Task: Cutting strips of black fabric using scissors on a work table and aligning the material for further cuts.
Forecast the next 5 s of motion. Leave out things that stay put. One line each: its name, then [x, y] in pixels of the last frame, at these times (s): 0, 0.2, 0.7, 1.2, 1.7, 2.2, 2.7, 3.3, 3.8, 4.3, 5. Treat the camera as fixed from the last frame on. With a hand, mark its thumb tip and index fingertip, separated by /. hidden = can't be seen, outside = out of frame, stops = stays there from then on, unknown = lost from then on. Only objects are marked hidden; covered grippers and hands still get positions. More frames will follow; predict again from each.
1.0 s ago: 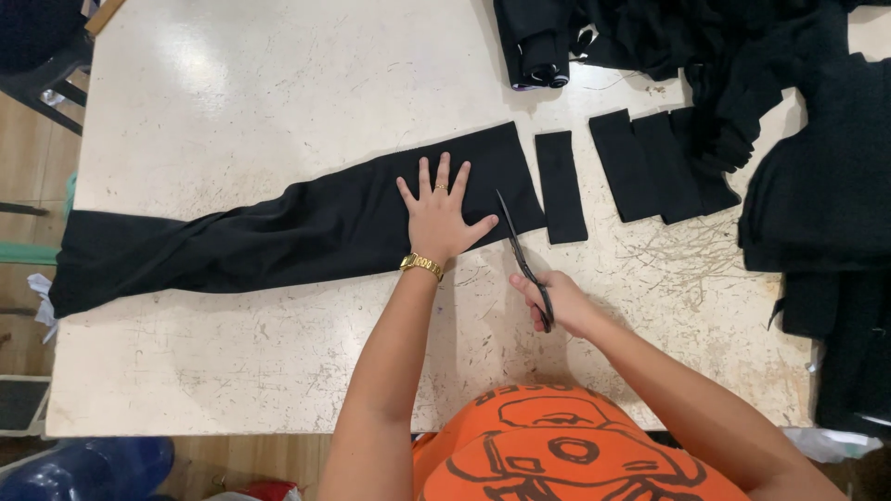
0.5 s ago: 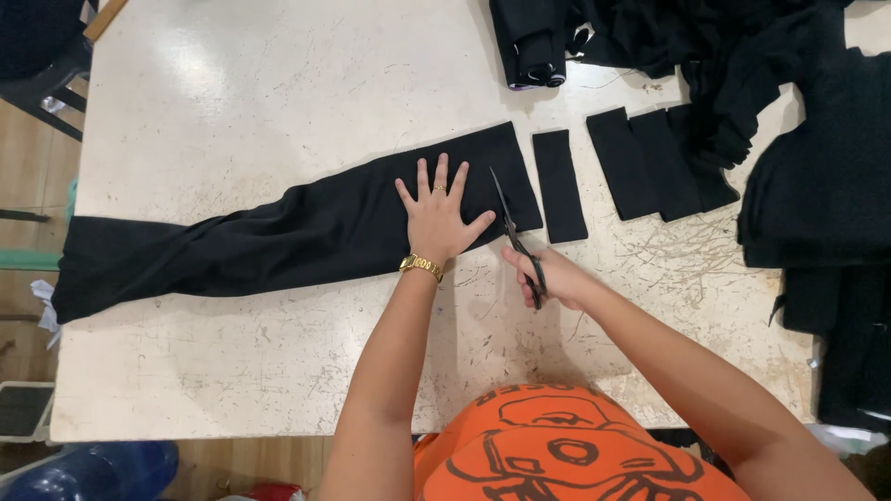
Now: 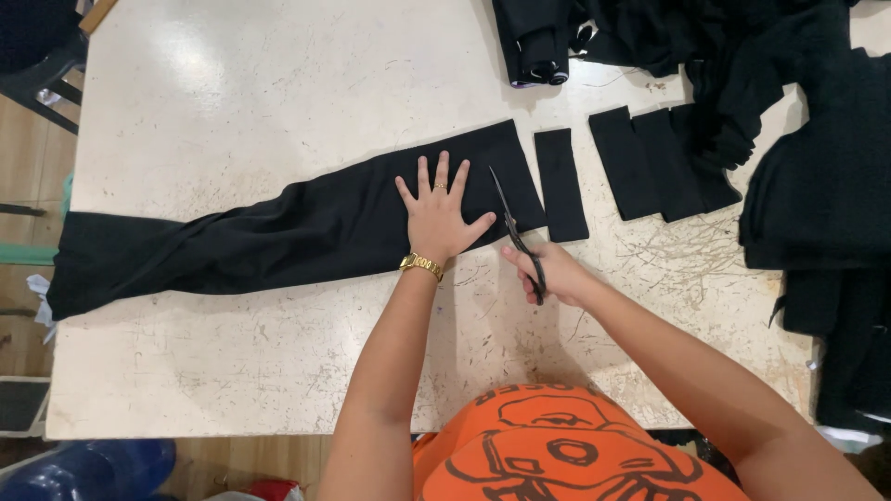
black-handled scissors: [511, 227] [505, 204] [504, 202] [499, 185] [504, 182] [545, 189] [617, 214] [659, 215] stops
long black fabric piece: [306, 234] [306, 234] [308, 234] [307, 235] [305, 237] [299, 251] [315, 262] [325, 290] [321, 291] [335, 285] [341, 289]
black fabric strip: hidden hidden hidden hidden [518, 167] [544, 162] [547, 169] [549, 206] [560, 177] [647, 143] [647, 143]
black fabric strip: [561, 185] [561, 185] [561, 185] [561, 185] [561, 185] [580, 168] [592, 171] stops
left hand: [492, 218]/[467, 162] [492, 219]/[466, 162] [491, 219]/[466, 162] [493, 217]/[466, 163] [492, 221]/[466, 164] [520, 259]/[496, 195] [543, 278]/[525, 211] [553, 339]/[546, 270] [554, 341]/[546, 271] [586, 318]/[571, 248] [572, 304]/[568, 264]
right hand: [501, 248]/[519, 274] [494, 225]/[512, 258] [491, 224]/[509, 251] [485, 202]/[503, 231] [495, 203]/[514, 225] [540, 226]/[569, 238] [598, 253]/[622, 262] [600, 226]/[607, 212] [571, 186]/[576, 174] [559, 230]/[563, 193] [584, 242]/[589, 230]

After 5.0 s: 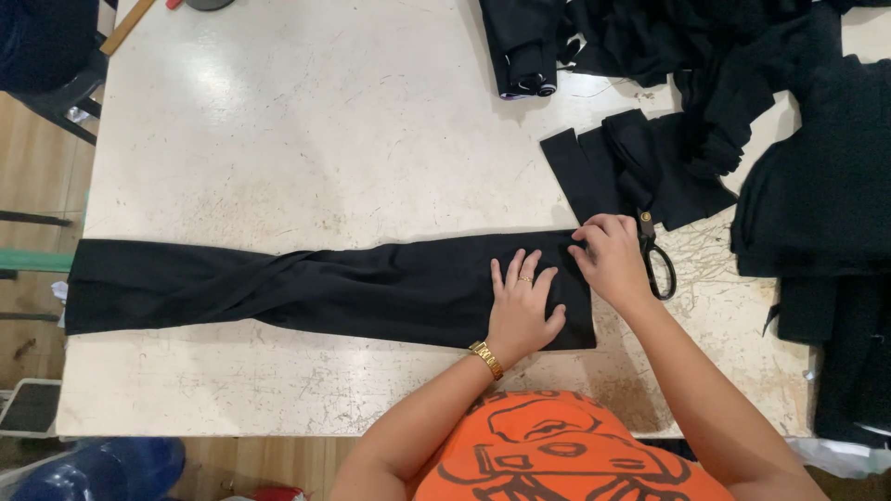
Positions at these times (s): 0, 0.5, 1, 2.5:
long black fabric piece: [334, 292] [336, 291] [328, 289] [327, 312]
left hand: [559, 309]/[554, 269] [559, 308]/[554, 269] [516, 270]/[522, 235] [161, 352]/[157, 330]
right hand: [573, 248]/[577, 236] [574, 247]/[572, 239] [565, 270]/[559, 266] [641, 353]/[629, 351]

